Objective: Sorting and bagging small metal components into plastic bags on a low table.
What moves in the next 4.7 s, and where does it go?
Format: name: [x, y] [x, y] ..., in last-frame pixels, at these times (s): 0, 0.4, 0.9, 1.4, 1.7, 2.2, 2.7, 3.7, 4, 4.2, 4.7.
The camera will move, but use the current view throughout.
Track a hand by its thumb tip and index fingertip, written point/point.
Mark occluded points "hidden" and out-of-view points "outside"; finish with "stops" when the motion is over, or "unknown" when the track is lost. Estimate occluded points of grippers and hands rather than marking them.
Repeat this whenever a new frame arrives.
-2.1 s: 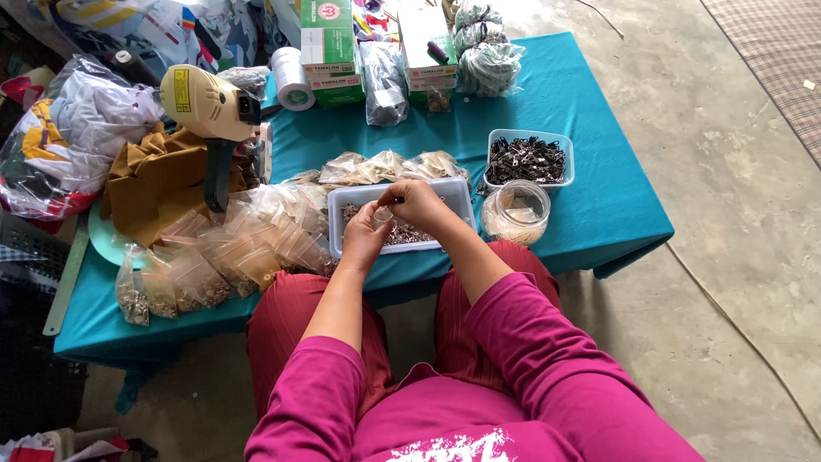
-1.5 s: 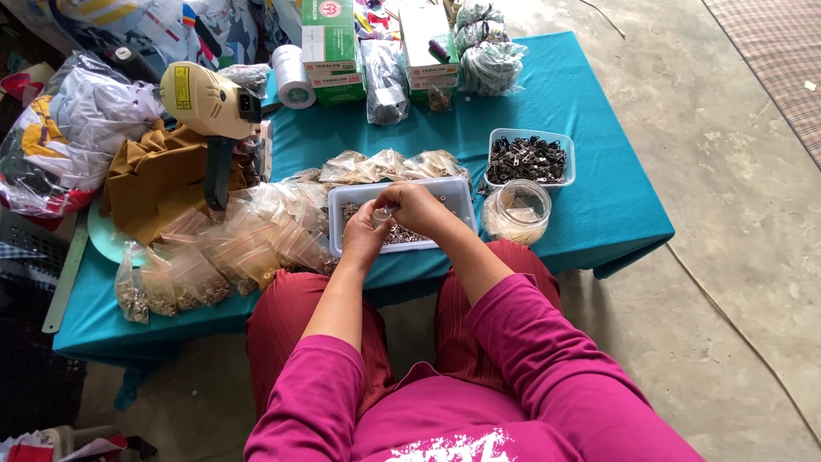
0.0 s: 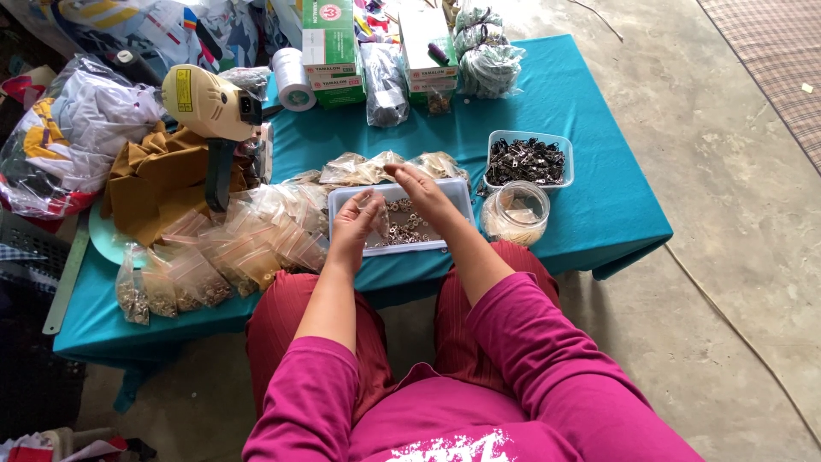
small clear zip bag: [377, 221] [384, 217] [385, 204] [391, 199] [445, 146] [450, 164] stops
small clear zip bag: hidden hidden hidden hidden hidden hidden hidden [510, 186] [425, 223] [404, 231] [393, 222]
left hand: [377, 202]/[371, 189] [367, 197]/[374, 183] [399, 218]/[395, 203] [400, 223]/[386, 189] [389, 215]/[377, 189] [389, 215]/[379, 191] [393, 217]/[386, 197] [392, 221]/[388, 202] [385, 210]/[379, 193] [403, 220]/[402, 205] [391, 214]/[393, 216]
right hand: [396, 170]/[382, 162] [380, 201]/[382, 198] [386, 185]/[391, 170] [379, 193]/[375, 193] [441, 140]/[441, 135] [457, 137]/[454, 133] [509, 225]/[511, 221] [528, 175]/[515, 166] [430, 208]/[423, 204] [405, 220]/[397, 218] [417, 191]/[413, 186]

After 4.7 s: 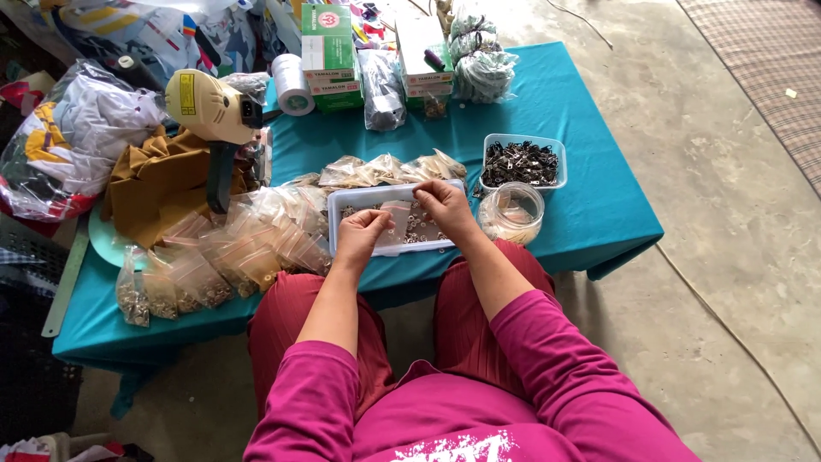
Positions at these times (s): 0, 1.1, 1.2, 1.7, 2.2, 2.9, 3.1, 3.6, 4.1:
small clear zip bag: [394, 222] [388, 242] [387, 241] [389, 237] [390, 228] [392, 229] [393, 230] [404, 227] [398, 226]
left hand: [392, 215]/[394, 216] [393, 218]/[394, 217] [391, 216]/[389, 216] [398, 216]/[391, 216] [392, 216]/[394, 215] [396, 224]/[398, 221] [396, 223]/[401, 218] [410, 244]/[401, 202] [411, 243]/[399, 210]
right hand: [417, 192]/[413, 187] [403, 209]/[399, 208] [404, 206]/[402, 202] [397, 222]/[396, 216] [400, 217]/[398, 203] [397, 227]/[396, 222] [399, 229]/[396, 223] [409, 212]/[406, 218] [406, 211]/[400, 210]

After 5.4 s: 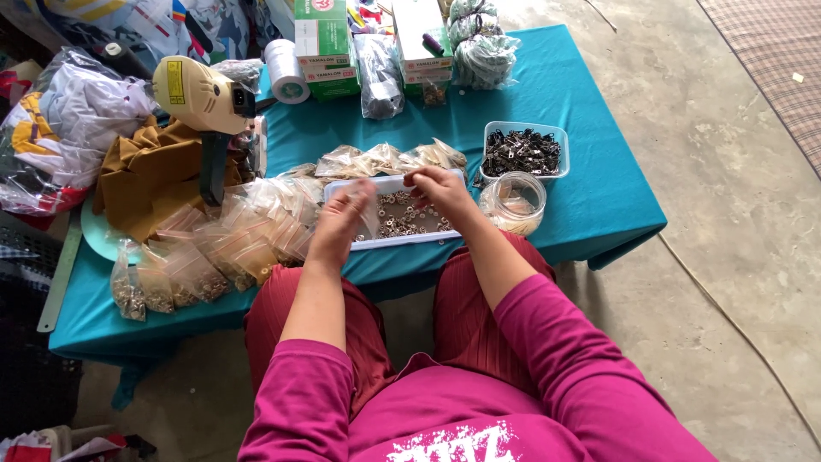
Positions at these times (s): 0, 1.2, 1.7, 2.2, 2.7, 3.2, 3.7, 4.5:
small clear zip bag: [366, 208] [334, 186] [346, 190] [356, 195] [357, 191] [359, 193] [374, 196] [383, 205]
handful of small metal rings: hidden hidden hidden hidden hidden [406, 208] [406, 191] [399, 187]
left hand: [368, 196]/[367, 183] [336, 178]/[323, 163] [346, 180]/[333, 163] [362, 184]/[347, 164] [367, 185]/[345, 165] [376, 195]/[354, 172] [386, 207]/[371, 181] [393, 214]/[382, 191]
right hand: [414, 177]/[405, 175] [336, 234]/[341, 229] [409, 210]/[422, 200] [395, 232]/[411, 221] [404, 234]/[404, 223] [397, 203]/[395, 189] [410, 198]/[401, 177] [399, 199]/[388, 178]

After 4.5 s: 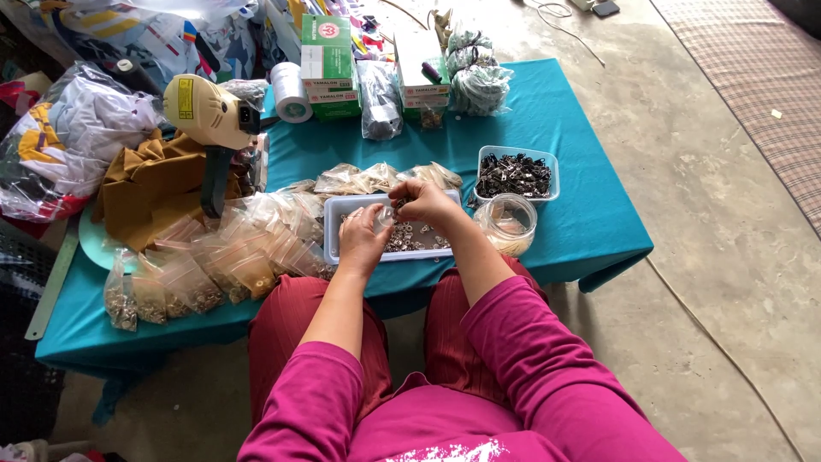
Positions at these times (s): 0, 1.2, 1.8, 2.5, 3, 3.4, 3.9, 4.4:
small clear zip bag: [382, 219] [383, 221] [382, 220] [381, 221] [380, 221] [374, 212] [362, 212] [361, 215]
left hand: [392, 228]/[382, 206] [392, 226]/[382, 207] [391, 227]/[382, 209] [389, 227]/[379, 208] [389, 229]/[380, 209] [383, 220]/[371, 201] [374, 215]/[358, 196] [373, 218]/[359, 199]
right hand: [399, 214]/[389, 193] [391, 206]/[382, 199] [395, 208]/[381, 199] [383, 195]/[371, 190] [409, 175]/[359, 172] [390, 183]/[386, 180] [389, 254]/[391, 235] [395, 245]/[388, 241]

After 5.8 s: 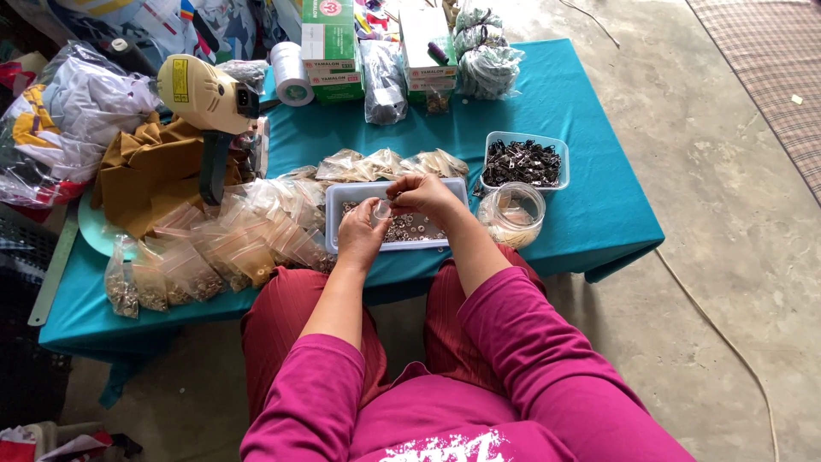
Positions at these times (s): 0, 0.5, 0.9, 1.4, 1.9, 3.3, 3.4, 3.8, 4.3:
left hand: [389, 223]/[379, 202] [389, 222]/[379, 202] [389, 222]/[379, 203] [388, 221]/[378, 203] [388, 222]/[376, 205] [350, 194]/[349, 182] [354, 195]/[355, 184] [398, 227]/[398, 215] [400, 233]/[400, 225]
right hand: [394, 203]/[388, 190] [395, 207]/[384, 193] [391, 205]/[376, 202] [388, 199]/[368, 196] [401, 168]/[354, 172] [368, 198]/[370, 183] [368, 204]/[370, 199] [373, 194]/[379, 193] [367, 214]/[369, 209]

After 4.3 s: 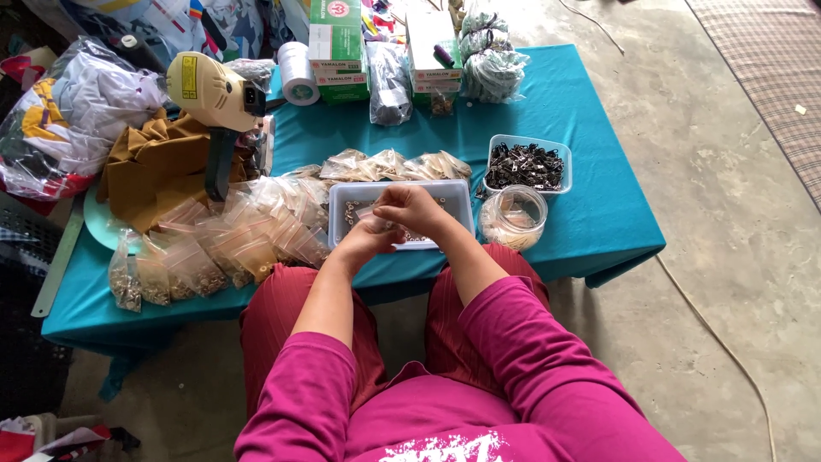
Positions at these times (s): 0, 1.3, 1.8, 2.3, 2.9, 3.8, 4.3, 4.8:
small clear zip bag: [382, 222] [456, 132] [453, 156] stops
small clear zip bag: hidden hidden hidden hidden [505, 181] [381, 220] [378, 222] [390, 222]
left hand: [404, 233]/[404, 225] [394, 219]/[372, 185] [389, 217]/[374, 189] [386, 223]/[372, 196] [388, 221]/[382, 200] [367, 194]/[375, 186] [369, 197]/[376, 190] [390, 214]/[391, 214]
right hand: [373, 213]/[375, 208] [454, 129]/[452, 120] [473, 144]/[468, 142] [502, 204]/[515, 207] [515, 169]/[509, 167] [390, 210]/[389, 209] [390, 226]/[389, 230] [391, 214]/[384, 204]

